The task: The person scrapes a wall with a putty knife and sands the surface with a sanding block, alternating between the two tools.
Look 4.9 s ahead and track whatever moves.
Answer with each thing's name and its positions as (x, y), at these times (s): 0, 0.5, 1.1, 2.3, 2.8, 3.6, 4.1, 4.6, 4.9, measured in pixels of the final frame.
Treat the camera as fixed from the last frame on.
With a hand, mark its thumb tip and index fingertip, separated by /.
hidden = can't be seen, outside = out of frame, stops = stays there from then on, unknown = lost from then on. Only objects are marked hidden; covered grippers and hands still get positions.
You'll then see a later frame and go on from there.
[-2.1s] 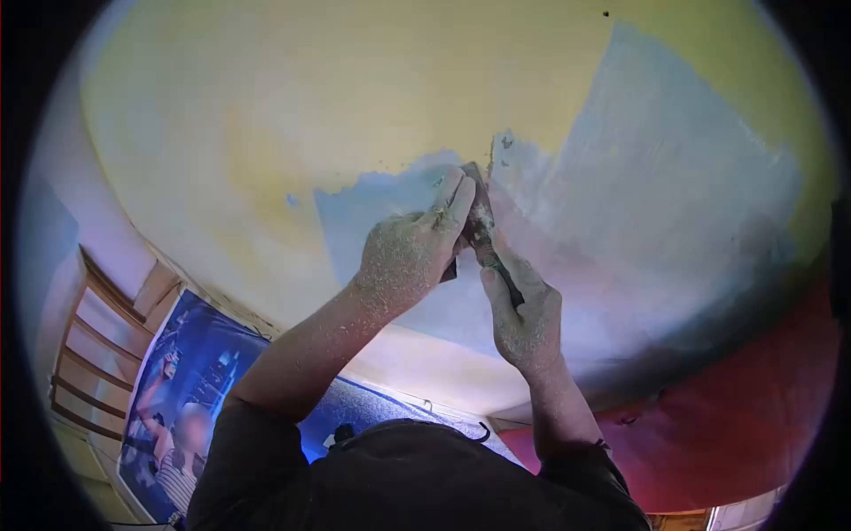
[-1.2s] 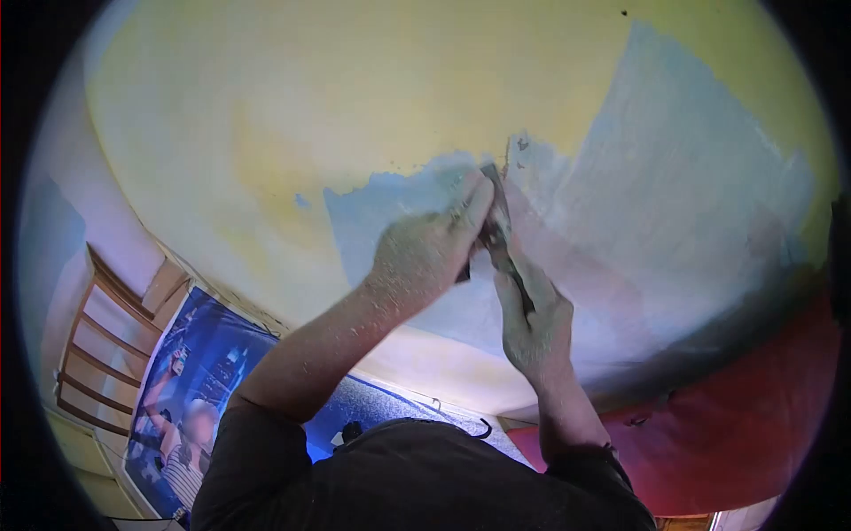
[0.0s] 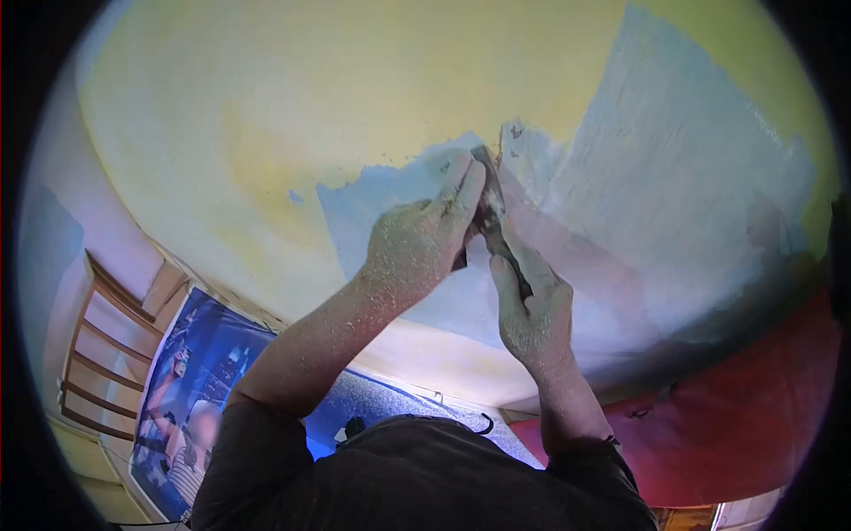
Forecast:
metal putty knife: (492, 222) (501, 211) (503, 243) (503, 230) (494, 211) (496, 215) (499, 219) (517, 230) (522, 236)
dark sanding block: (459, 259) (466, 250) (466, 274) (468, 260) (458, 248) (457, 254) (458, 257) (477, 266) (480, 271)
left hand: (464, 228)/(473, 166) (477, 223)/(483, 157) (476, 240)/(489, 180) (474, 232)/(485, 164) (465, 215)/(475, 146) (469, 214)/(475, 147) (469, 224)/(483, 155) (486, 229)/(502, 164) (492, 233)/(510, 166)
right hand: (497, 261)/(504, 221) (511, 261)/(519, 219) (507, 278)/(520, 236) (511, 267)/(521, 223) (502, 255)/(511, 207) (504, 260)/(513, 212) (507, 261)/(515, 214) (523, 273)/(535, 229) (528, 275)/(541, 231)

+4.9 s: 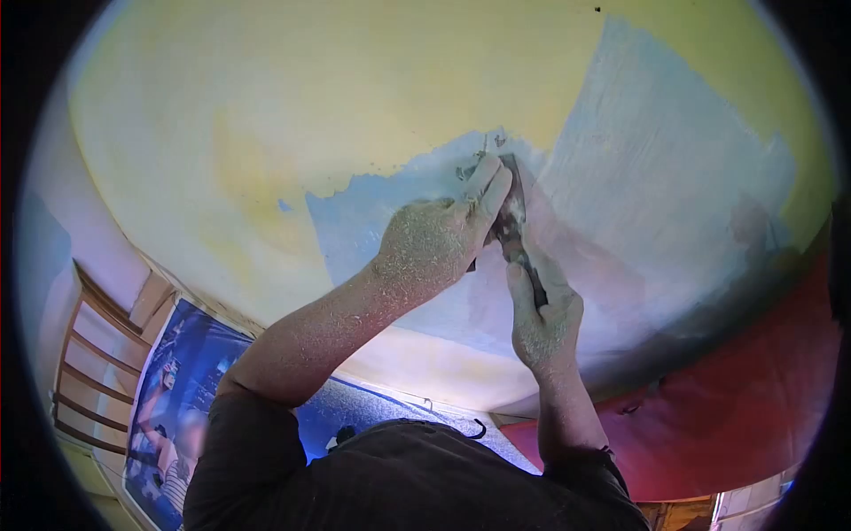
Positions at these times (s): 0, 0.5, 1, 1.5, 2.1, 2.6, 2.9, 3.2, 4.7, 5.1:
metal putty knife: (509, 231) (486, 303) (472, 319) (413, 314) (404, 313) (410, 318) (460, 303) (492, 320) (511, 333) (504, 326)
dark sanding block: (471, 265) (450, 327) (353, 360) (413, 345) (400, 340) (402, 343) (421, 316) (363, 229) (391, 235) (449, 215)
left hand: (481, 230)/(496, 166) (465, 310)/(475, 259) (364, 342)/(360, 338) (403, 315)/(412, 328) (403, 366)/(393, 325) (386, 358)/(409, 334) (414, 309)/(413, 306) (367, 231)/(343, 209) (406, 233)/(384, 205) (459, 218)/(441, 174)
right hand: (516, 267)/(527, 226) (487, 334)/(501, 301) (483, 341)/(488, 330) (403, 358)/(427, 338) (404, 338)/(415, 340) (409, 341)/(419, 338) (439, 338)/(451, 330) (474, 352)/(488, 344) (498, 357)/(512, 359) (491, 354)/(501, 351)

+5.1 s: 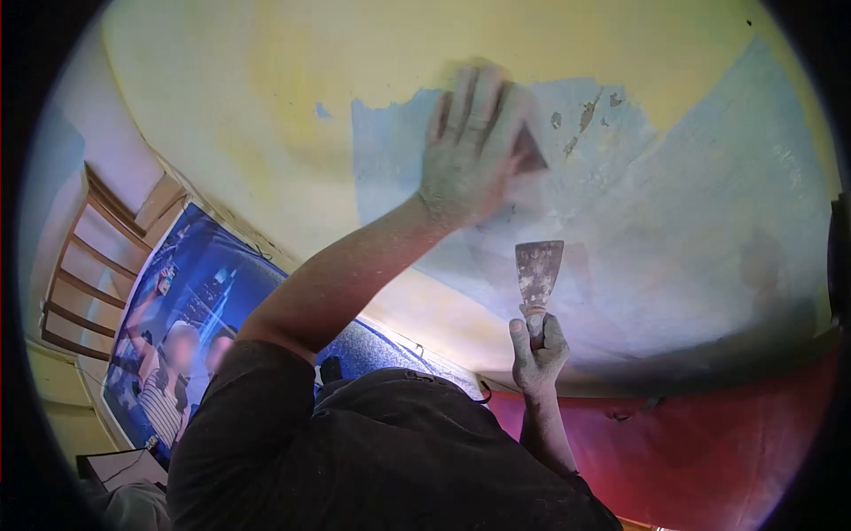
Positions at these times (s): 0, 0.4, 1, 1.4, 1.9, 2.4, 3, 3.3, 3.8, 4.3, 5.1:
metal putty knife: (536, 292) (468, 246) (514, 254) (513, 260) (514, 264) (498, 264) (637, 234) (599, 240) (559, 238) (555, 254) (538, 294)
dark sanding block: (512, 143) (405, 178) (481, 141) (593, 176) (506, 178) (561, 152) (602, 200) (439, 201) (455, 125) (500, 96) (593, 164)
left hand: (521, 152)/(517, 90) (408, 169)/(394, 130) (469, 141)/(484, 96) (585, 178)/(629, 137) (504, 176)/(527, 139) (553, 150)/(589, 115) (590, 198)/(625, 163) (443, 201)/(454, 169) (453, 117)/(442, 65) (496, 101)/(470, 35) (591, 177)/(602, 117)
right hand: (514, 322)/(525, 320) (468, 289)/(488, 268) (543, 252)/(535, 231) (541, 254)/(533, 236) (548, 260)/(534, 243) (528, 271)/(541, 244) (605, 263)/(599, 268) (571, 273)/(570, 277) (540, 271)/(549, 267) (531, 284)/(539, 286) (514, 320)/(523, 318)

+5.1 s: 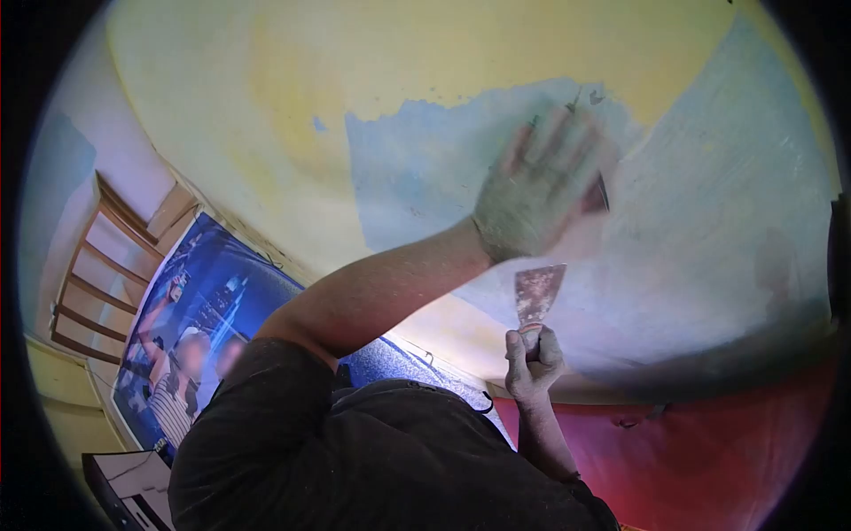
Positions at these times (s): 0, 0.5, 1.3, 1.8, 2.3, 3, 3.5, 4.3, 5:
metal putty knife: (533, 311) (508, 294) (472, 220) (618, 212) (611, 215) (603, 228) (606, 217) stops
dark sanding block: (585, 190) (419, 275) (363, 217) (555, 210) (557, 215) (554, 249) (557, 240) (542, 261) (541, 263)
left hand: (584, 202)/(594, 145) (417, 263)/(429, 251) (391, 195)/(380, 179) (563, 202)/(624, 157) (564, 192)/(629, 158) (558, 221)/(610, 176) (566, 218)/(618, 169) (565, 221)/(612, 169) (566, 215)/(613, 164)
right hand: (510, 335)/(519, 334) (500, 328)/(506, 314) (458, 275)/(512, 234) (578, 273)/(626, 220) (568, 276)/(637, 227) (577, 283)/(617, 240) (585, 265)/(627, 221) (579, 272)/(617, 229) (578, 273)/(616, 233)

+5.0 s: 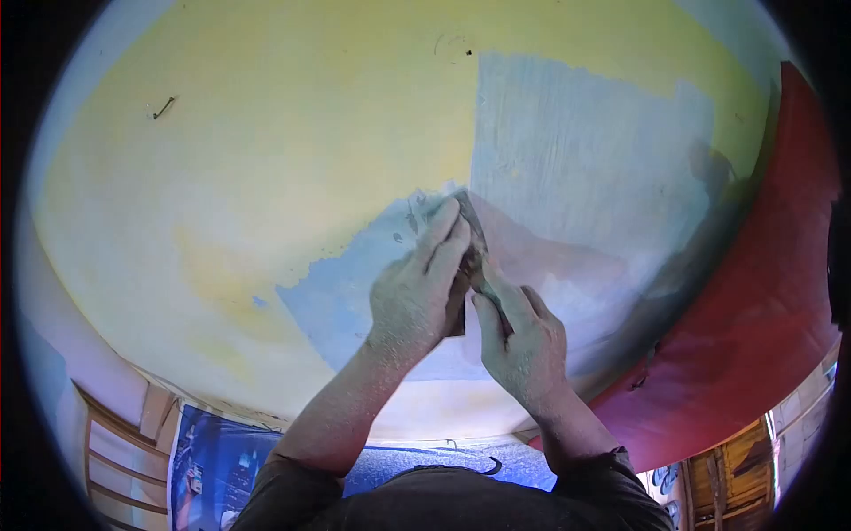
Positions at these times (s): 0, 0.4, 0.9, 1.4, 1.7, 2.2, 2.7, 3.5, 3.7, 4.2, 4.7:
metal putty knife: (475, 263) (471, 268) (468, 270) (448, 247) (446, 245) (453, 257) (466, 254) (484, 266) (479, 257) (485, 252) (470, 229)
dark sanding block: (456, 315) (453, 320) (450, 320) (435, 301) (430, 297) (435, 306) (449, 306) (463, 314) (456, 308) (465, 304) (453, 284)
left hand: (457, 274)/(462, 226) (458, 280)/(460, 231) (448, 276)/(453, 229) (435, 256)/(435, 206) (433, 253)/(431, 206) (434, 268)/(440, 220) (444, 265)/(452, 219) (466, 272)/(468, 228) (454, 267)/(467, 219) (464, 257)/(473, 212) (449, 236)/(460, 189)
right hand: (482, 306)/(489, 266) (478, 306)/(484, 266) (471, 304)/(477, 262) (457, 288)/(462, 242) (453, 286)/(457, 240) (460, 298)/(465, 254) (470, 288)/(477, 242) (491, 303)/(496, 261) (485, 295)/(490, 252) (487, 288)/(496, 243) (475, 273)/(483, 225)

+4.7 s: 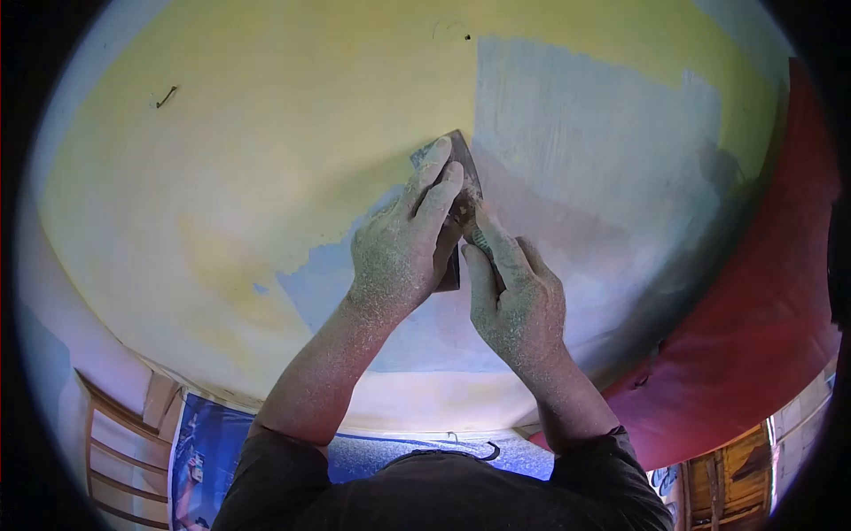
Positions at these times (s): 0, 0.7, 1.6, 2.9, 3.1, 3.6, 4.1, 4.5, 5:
metal putty knife: (468, 214) (471, 214) (489, 227) (488, 195) (499, 221) (486, 188) (493, 211) (491, 204) (492, 182)
dark sanding block: (449, 271) (447, 273) (460, 285) (460, 259) (468, 279) (457, 253) (466, 274) (464, 269) (462, 246)
left hand: (447, 221)/(457, 172) (451, 222)/(457, 169) (462, 233)/(474, 184) (467, 205)/(473, 153) (477, 218)/(485, 170) (463, 199)/(474, 145) (470, 217)/(481, 163) (477, 209)/(482, 158) (477, 190)/(477, 137)
right hand: (473, 259)/(481, 209) (477, 255)/(484, 206) (491, 268)/(500, 220) (494, 236)/(505, 185) (502, 259)/(514, 209) (491, 228)/(503, 179) (501, 250)/(510, 204) (497, 245)/(508, 197) (496, 220)/(509, 172)

